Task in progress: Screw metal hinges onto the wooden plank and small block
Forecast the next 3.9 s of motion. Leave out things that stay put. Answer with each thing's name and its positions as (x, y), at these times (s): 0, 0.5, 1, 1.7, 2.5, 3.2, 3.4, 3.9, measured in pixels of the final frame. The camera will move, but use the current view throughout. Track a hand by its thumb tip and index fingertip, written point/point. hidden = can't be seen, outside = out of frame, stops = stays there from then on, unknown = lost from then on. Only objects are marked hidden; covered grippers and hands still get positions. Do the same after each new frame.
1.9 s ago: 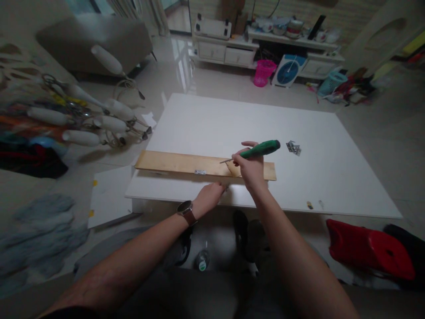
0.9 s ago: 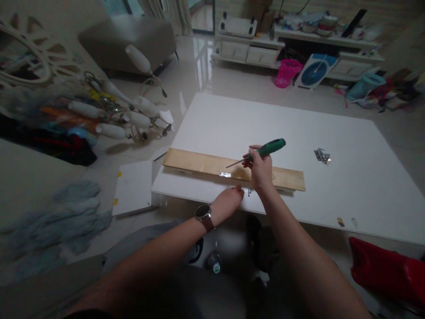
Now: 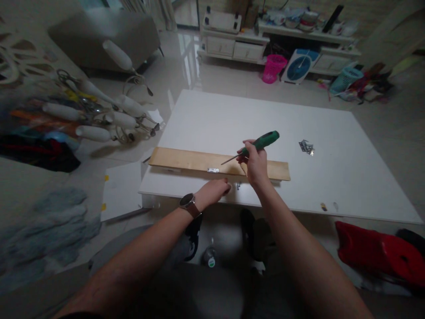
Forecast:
left hand: (224, 191)/(224, 195) (226, 193)/(229, 196) (223, 191)/(225, 194) (218, 171)/(221, 167) (217, 163)/(219, 156) (216, 163)/(217, 156) (216, 164)/(218, 156) (221, 165)/(220, 157)
right hand: (244, 141)/(245, 143) (247, 138)/(246, 142) (250, 141)/(247, 145) (253, 136)/(250, 142) (250, 135)/(246, 142) (250, 137)/(246, 143) (250, 136)/(246, 143) (255, 135)/(249, 145)

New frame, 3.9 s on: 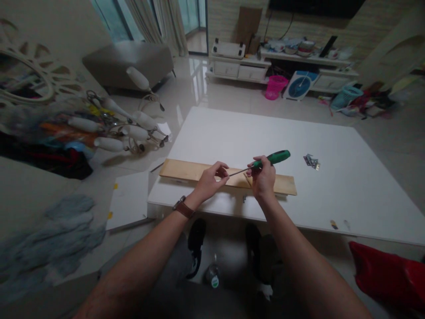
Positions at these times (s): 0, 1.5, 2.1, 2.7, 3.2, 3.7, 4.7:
green-handled screwdriver: (265, 162) (231, 163) (221, 160) (222, 161) (225, 164) (221, 164) (224, 165)
left hand: (228, 177)/(228, 170) (218, 179)/(222, 176) (219, 175)/(220, 176) (223, 176)/(219, 166) stops
right hand: (262, 151)/(256, 159) (219, 163)/(219, 165) (216, 172)/(218, 163) (217, 173)/(219, 164) (215, 172)/(220, 167) (216, 174)/(216, 166) (215, 172)/(220, 168)

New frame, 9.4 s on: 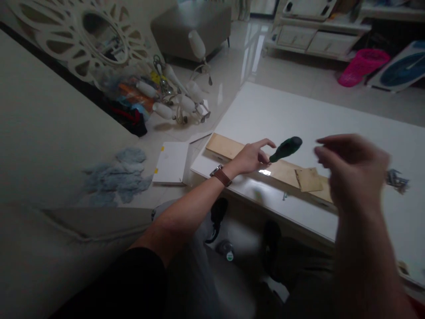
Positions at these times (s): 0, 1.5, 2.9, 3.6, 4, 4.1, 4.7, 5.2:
right hand: (306, 148)/(303, 148) (264, 160)/(267, 163) (268, 162)/(268, 155) (266, 162)/(267, 156) (263, 161)/(265, 155) (264, 161)/(265, 155) (264, 161)/(267, 154) (262, 160)/(268, 157)

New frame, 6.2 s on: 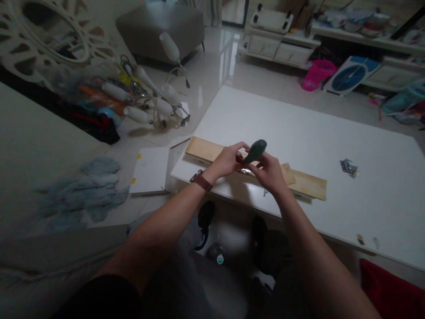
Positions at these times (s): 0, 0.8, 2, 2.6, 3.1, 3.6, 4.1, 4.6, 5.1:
green-handled screwdriver: (253, 154) (253, 157) (296, 175) (284, 177) (299, 172) (303, 162) (297, 161) (297, 158) (302, 157)
small metal screw: hidden hidden hidden hidden (257, 192) (258, 177) (253, 176) (254, 174) (256, 173)
left hand: (247, 167)/(250, 154) (247, 166)/(249, 158) (266, 181)/(273, 177) (260, 182)/(264, 183) (252, 182)/(261, 180) (260, 182)/(260, 184) (254, 181)/(253, 184) (255, 179)/(253, 184) (247, 165)/(246, 161)
right hand: (244, 163)/(243, 154) (244, 162)/(246, 159) (285, 170)/(293, 173) (273, 178)/(281, 179) (291, 164)/(295, 167) (301, 152)/(305, 156) (295, 151)/(300, 155) (290, 152)/(296, 151) (296, 153)/(306, 147)

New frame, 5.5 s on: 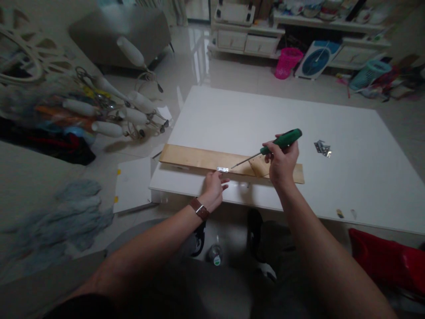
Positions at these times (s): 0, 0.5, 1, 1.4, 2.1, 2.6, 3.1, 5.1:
green-handled screwdriver: (274, 146) (272, 147) (272, 146) (273, 148) (305, 143) (322, 140) (324, 139) (294, 140)
small wooden block: (260, 166) (260, 166) (260, 166) (260, 166) (260, 166) (272, 167) (276, 177) (224, 184)
small metal screw: (233, 167) (233, 168) (232, 168) (234, 170) (254, 146) (268, 141) (267, 139) (245, 150)
left hand: (222, 174)/(219, 172) (223, 176)/(220, 173) (222, 175)/(222, 173) (222, 175)/(219, 172) (251, 182)/(251, 177) (267, 177)/(266, 163) (268, 179)/(269, 168) (218, 176)/(216, 175)
right hand: (267, 142)/(276, 132) (264, 144)/(274, 136) (263, 143)/(274, 137) (265, 145)/(277, 139) (302, 134)/(315, 138) (326, 129)/(333, 136) (330, 127)/(333, 136) (288, 132)/(300, 131)

